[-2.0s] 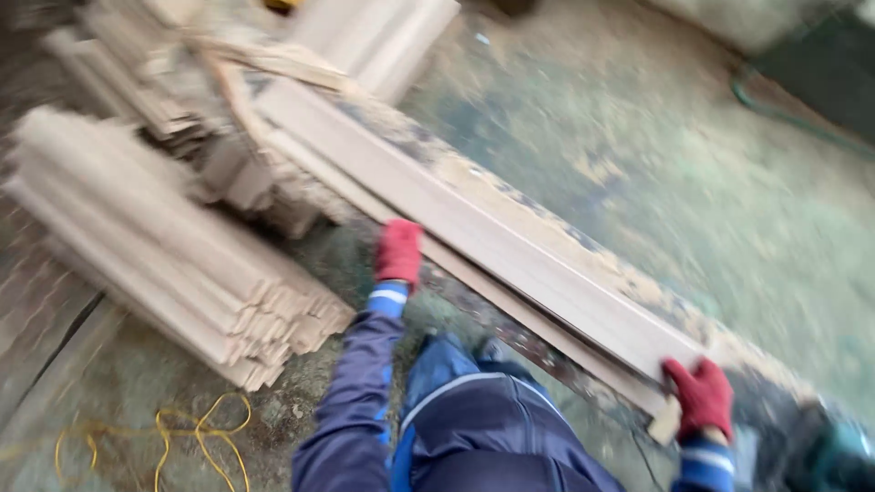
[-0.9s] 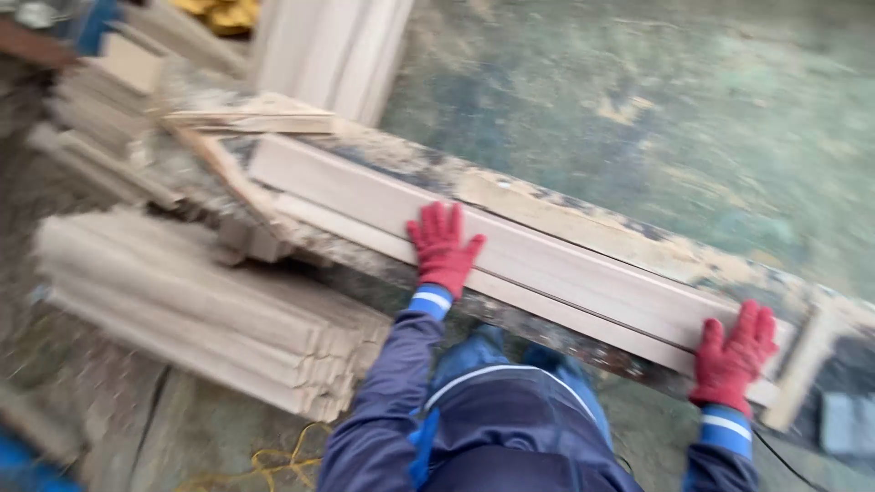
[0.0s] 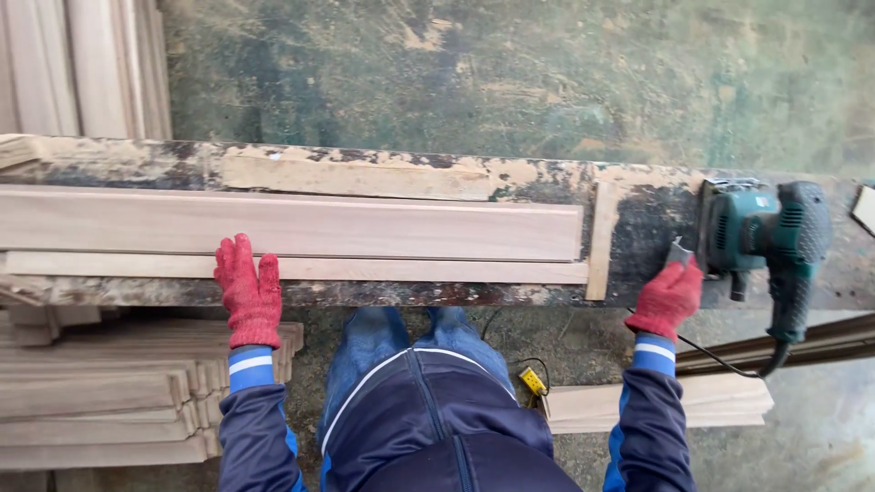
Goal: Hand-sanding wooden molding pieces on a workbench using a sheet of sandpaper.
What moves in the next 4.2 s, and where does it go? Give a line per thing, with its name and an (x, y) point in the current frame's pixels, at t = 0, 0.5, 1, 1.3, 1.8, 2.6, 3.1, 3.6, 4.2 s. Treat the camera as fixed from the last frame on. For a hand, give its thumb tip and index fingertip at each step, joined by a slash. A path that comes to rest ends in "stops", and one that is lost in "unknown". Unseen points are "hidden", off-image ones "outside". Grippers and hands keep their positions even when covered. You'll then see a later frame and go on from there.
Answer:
long pale wooden molding board: (280, 227) (280, 226) (254, 206) (241, 208) (248, 212) (246, 196) (244, 205) (257, 198) (249, 210)
gray-blue sandpaper sheet: (680, 257) (499, 223) (158, 173) (339, 190) (375, 196) (211, 211) (111, 181) (104, 159) (338, 184)
left hand: (269, 254)/(241, 234) (85, 203)/(36, 174) (110, 179)/(79, 144) (109, 178)/(74, 143) (107, 176)/(73, 140) (105, 175)/(73, 139) (107, 173)/(78, 139) (111, 173)/(83, 136) (217, 177)/(165, 140)
right hand: (672, 264)/(678, 257) (498, 241)/(531, 220) (197, 241)/(210, 192) (350, 223)/(389, 200) (379, 224)/(416, 204) (231, 271)/(255, 227) (147, 252)/(168, 201) (129, 236)/(155, 182) (342, 238)/(367, 199)

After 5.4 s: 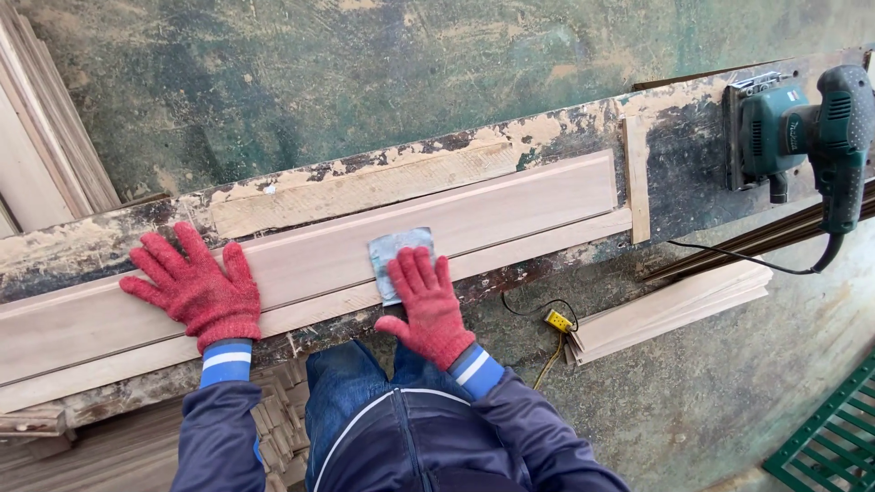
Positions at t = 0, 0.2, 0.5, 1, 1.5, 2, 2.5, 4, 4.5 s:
long pale wooden molding board: (301, 267) (305, 265) (302, 263) (281, 267) (264, 286) (265, 294) (273, 292) (282, 288) (290, 284)
gray-blue sandpaper sheet: (402, 261) (535, 222) (380, 258) (422, 230) (462, 248) (423, 289) (452, 290) (379, 306) (375, 288)
left hand: (237, 246)/(183, 224) (239, 247)/(184, 223) (236, 245)/(179, 223) (230, 243)/(171, 220) (230, 257)/(163, 247) (205, 258)/(143, 267) stops
right hand: (390, 313)/(408, 253) (502, 257)/(525, 215) (376, 311)/(388, 250) (402, 281)/(416, 228) (466, 264)/(447, 232) (377, 277)/(357, 235) (411, 258)/(397, 219) (334, 270)/(307, 234) (318, 256)/(293, 217)

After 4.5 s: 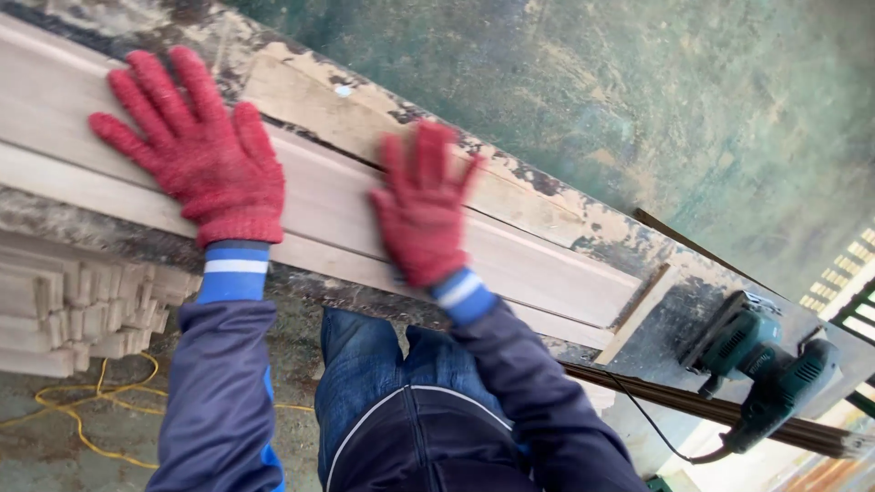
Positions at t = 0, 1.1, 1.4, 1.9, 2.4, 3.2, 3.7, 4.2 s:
long pale wooden molding board: (328, 198) (359, 219) (360, 219) (348, 210) (322, 176) outside outside outside
gray-blue sandpaper sheet: (407, 268) (573, 311) (617, 325) (619, 296) (377, 249) outside (88, 179) outside
left hand: (255, 96)/(181, 45) (228, 99)/(190, 72) (228, 97)/(193, 75) (218, 86)/(164, 50) (262, 89)/(182, 41) outside outside outside
right hand: (373, 190)/(388, 137) (576, 250)/(626, 224) (622, 278)/(669, 254) (630, 250)/(674, 224) (351, 208)/(362, 149) outside (74, 94)/(85, 11) outside

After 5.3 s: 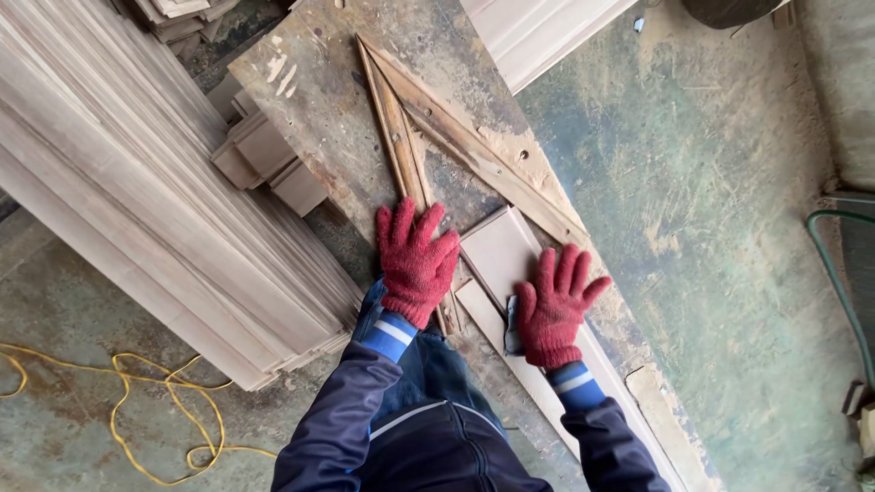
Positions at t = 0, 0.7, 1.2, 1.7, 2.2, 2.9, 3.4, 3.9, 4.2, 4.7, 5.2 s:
long pale wooden molding board: (591, 376) (561, 359) (543, 345) (543, 336) (562, 316) (609, 408) (625, 437) (603, 440) (602, 435) (594, 432) (575, 425)
gray-blue sandpaper sheet: (517, 325) (498, 254) (491, 230) (472, 247) (490, 273) (512, 305) (530, 314) (572, 428) (496, 318) (496, 334) (570, 436)
left hand: (457, 241)/(457, 235) (459, 243)/(458, 236) (457, 242)/(456, 236) (451, 237)/(450, 231) (455, 238)/(451, 238) (457, 247)/(457, 245) (449, 259)/(450, 256) (445, 261)/(445, 254) (441, 260)/(445, 251) (443, 263)/(447, 254) (434, 250)/(438, 239)
right hand: (507, 279)/(535, 244) (495, 200)/(523, 162) (487, 181)/(509, 136) (461, 195)/(488, 153) (455, 200)/(470, 151) (530, 270)/(570, 248) (549, 277)/(594, 279) (607, 408)/(638, 429) (505, 300)/(542, 287) (500, 304)/(539, 290) (601, 415)/(632, 422)

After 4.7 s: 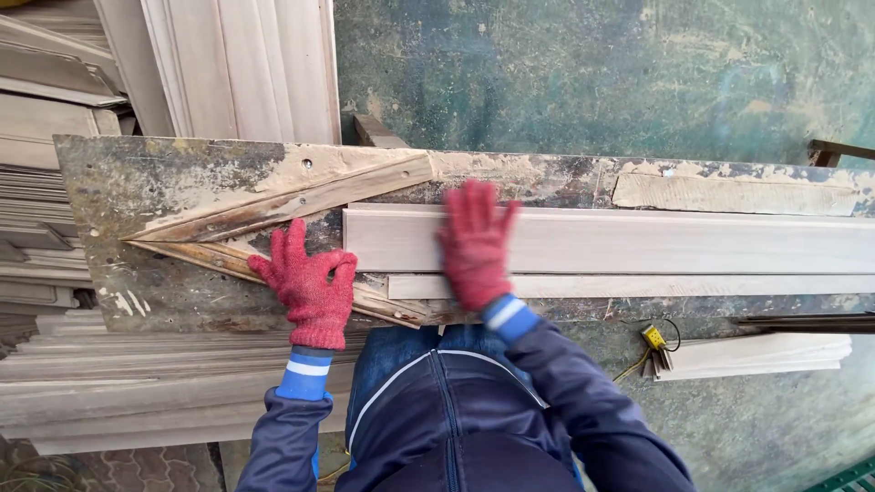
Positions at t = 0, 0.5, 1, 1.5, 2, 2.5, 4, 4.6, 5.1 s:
long pale wooden molding board: (629, 245) (631, 239) (643, 243) (630, 244) (617, 246) (638, 241) (628, 300) (616, 366) (628, 354)
gray-blue sandpaper sheet: (451, 260) (633, 254) (451, 253) (680, 246) (403, 246) (662, 253) (705, 270) (289, 344) (285, 337)
left hand: (354, 258)/(345, 252) (347, 253)/(336, 245) (342, 255)/(332, 248) (342, 255)/(332, 248) (337, 254)/(330, 248) (343, 249)/(331, 242) (174, 333)/(250, 242) (183, 334)/(261, 265) (189, 320)/(263, 252)
right hand: (436, 231)/(445, 191) (650, 207)/(693, 180) (381, 236)/(375, 192) (712, 204)/(768, 193) (328, 216)/(319, 174) (684, 207)/(740, 193) (699, 270)/(738, 242) (262, 392)/(239, 322) (289, 378)/(267, 318)

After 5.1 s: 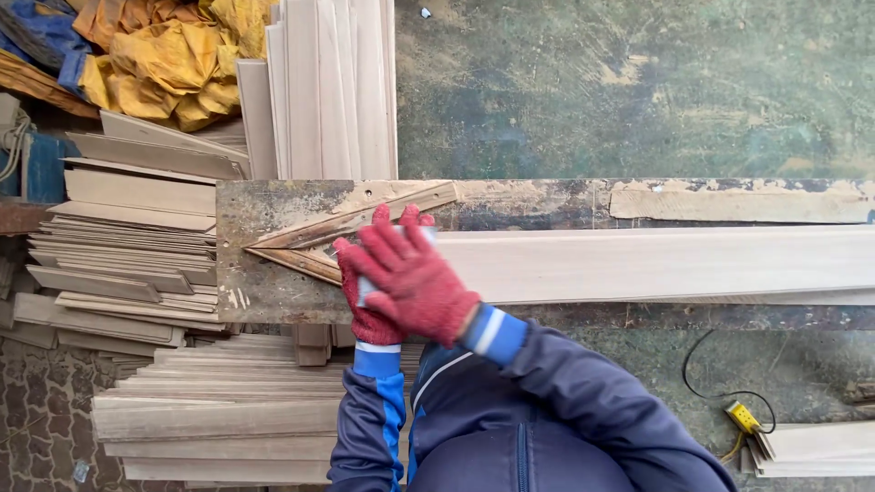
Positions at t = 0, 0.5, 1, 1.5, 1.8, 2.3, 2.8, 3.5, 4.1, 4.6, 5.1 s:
long pale wooden molding board: (636, 265) (658, 270) (643, 262) (609, 267) (627, 260) (649, 246) (650, 244) (626, 245) (629, 249) (637, 245) (616, 245)
gray-blue sandpaper sheet: (394, 267) (469, 274) (605, 269) (480, 273) (477, 272) (595, 267) (674, 263) (617, 264) (631, 246) (585, 266) (485, 271)
left hand: (341, 252)/(385, 211) (331, 253)/(381, 210) (319, 235)/(368, 202) (326, 234)/(373, 210) (314, 236)/(361, 210) (319, 253)/(366, 222) (326, 270)/(361, 235) (438, 254)/(403, 233) (436, 262)/(419, 246) (434, 257)/(422, 245) (432, 253)/(421, 240)
right hand: (394, 300)/(385, 250) (439, 306)/(437, 251) (573, 287)/(581, 239) (442, 316)/(441, 259) (429, 306)/(434, 253) (553, 294)/(561, 244) (633, 287)/(641, 243) (587, 280)/(589, 248) (613, 252)/(614, 219) (568, 287)/(559, 255) (472, 295)/(461, 265)

